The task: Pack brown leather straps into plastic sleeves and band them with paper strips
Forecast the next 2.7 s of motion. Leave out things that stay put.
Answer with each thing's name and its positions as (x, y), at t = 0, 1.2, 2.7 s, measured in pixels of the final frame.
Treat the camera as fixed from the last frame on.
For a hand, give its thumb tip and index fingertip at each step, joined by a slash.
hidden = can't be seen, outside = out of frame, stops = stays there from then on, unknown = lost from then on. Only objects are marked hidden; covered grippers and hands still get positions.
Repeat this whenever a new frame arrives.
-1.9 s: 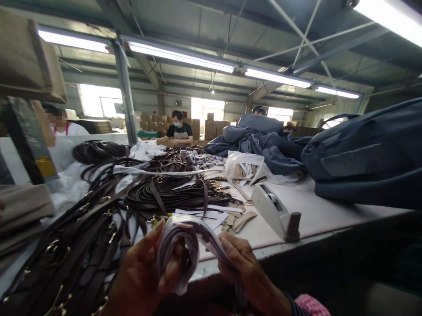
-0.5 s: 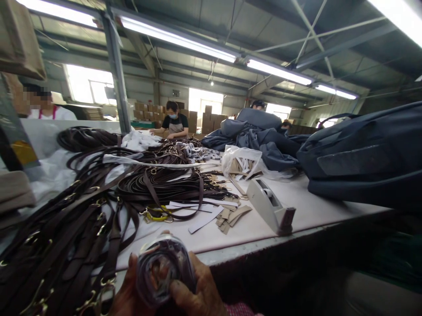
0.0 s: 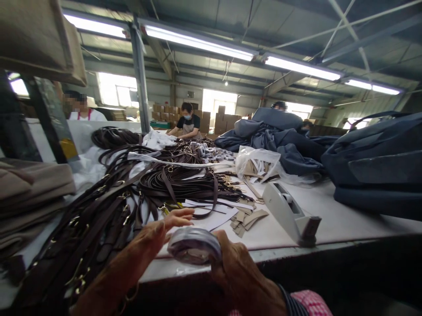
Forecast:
coiled brown strap in plastic sleeve: (193, 246) (193, 233) (197, 197)
right hand: (216, 265)/(205, 255) (205, 242)/(201, 236) (215, 216)/(220, 224)

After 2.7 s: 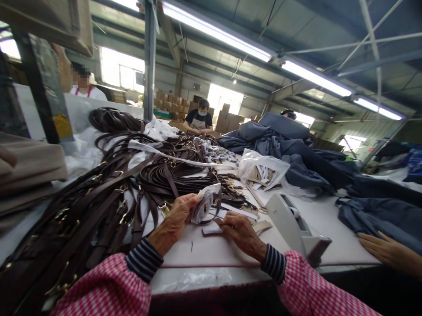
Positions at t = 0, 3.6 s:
right hand: (220, 224)/(225, 234) outside/(408, 241)

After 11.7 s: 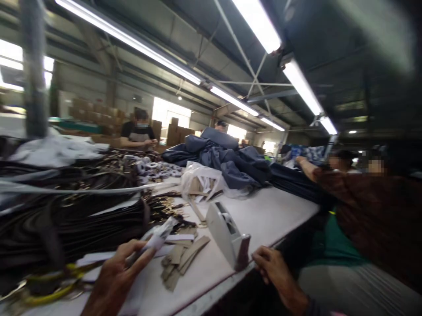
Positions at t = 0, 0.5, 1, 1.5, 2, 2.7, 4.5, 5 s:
coiled brown strap in plastic sleeve: (156, 240) (151, 245) (147, 248) (153, 248) (151, 244) (139, 249) hidden hidden
white paper strip: (157, 242) (153, 243) (153, 244) (157, 245) (152, 243) (139, 243) hidden hidden
long brown strap in plastic sleeve: (89, 190) (89, 190) (89, 190) (89, 190) (89, 190) (89, 190) (89, 190) (43, 194)
left hand: (159, 244)/(155, 250) (150, 249)/(147, 256) (153, 249)/(149, 256) (153, 253)/(151, 258) (149, 250)/(145, 260) (136, 240)/(141, 254) unknown
right hand: (247, 257)/(257, 267) (162, 242)/(167, 252) (156, 244)/(165, 254) (157, 249)/(167, 260) (154, 248)/(162, 261) (144, 242)/(153, 255) outside (110, 191)/(105, 188)

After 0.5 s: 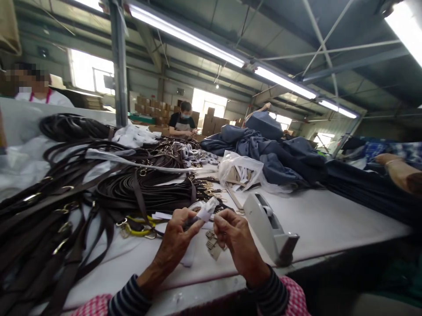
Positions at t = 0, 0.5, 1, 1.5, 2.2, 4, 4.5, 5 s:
white paper strip: (204, 215) (204, 215) (206, 217) (202, 215) (193, 212) hidden hidden hidden
long brown strap in plastic sleeve: (143, 165) (143, 165) (143, 165) (143, 165) (143, 165) (143, 165) (133, 165) (118, 181)
left hand: (202, 219)/(198, 224) (204, 220)/(200, 224) (204, 223)/(201, 227) (201, 220)/(197, 226) (193, 209)/(195, 221) unknown
right hand: (214, 215)/(216, 225) (208, 216)/(213, 227) (208, 221)/(214, 232) (204, 219)/(210, 231) (198, 212)/(203, 225) (136, 288)/(132, 280) (168, 168)/(164, 166) (141, 184)/(142, 184)

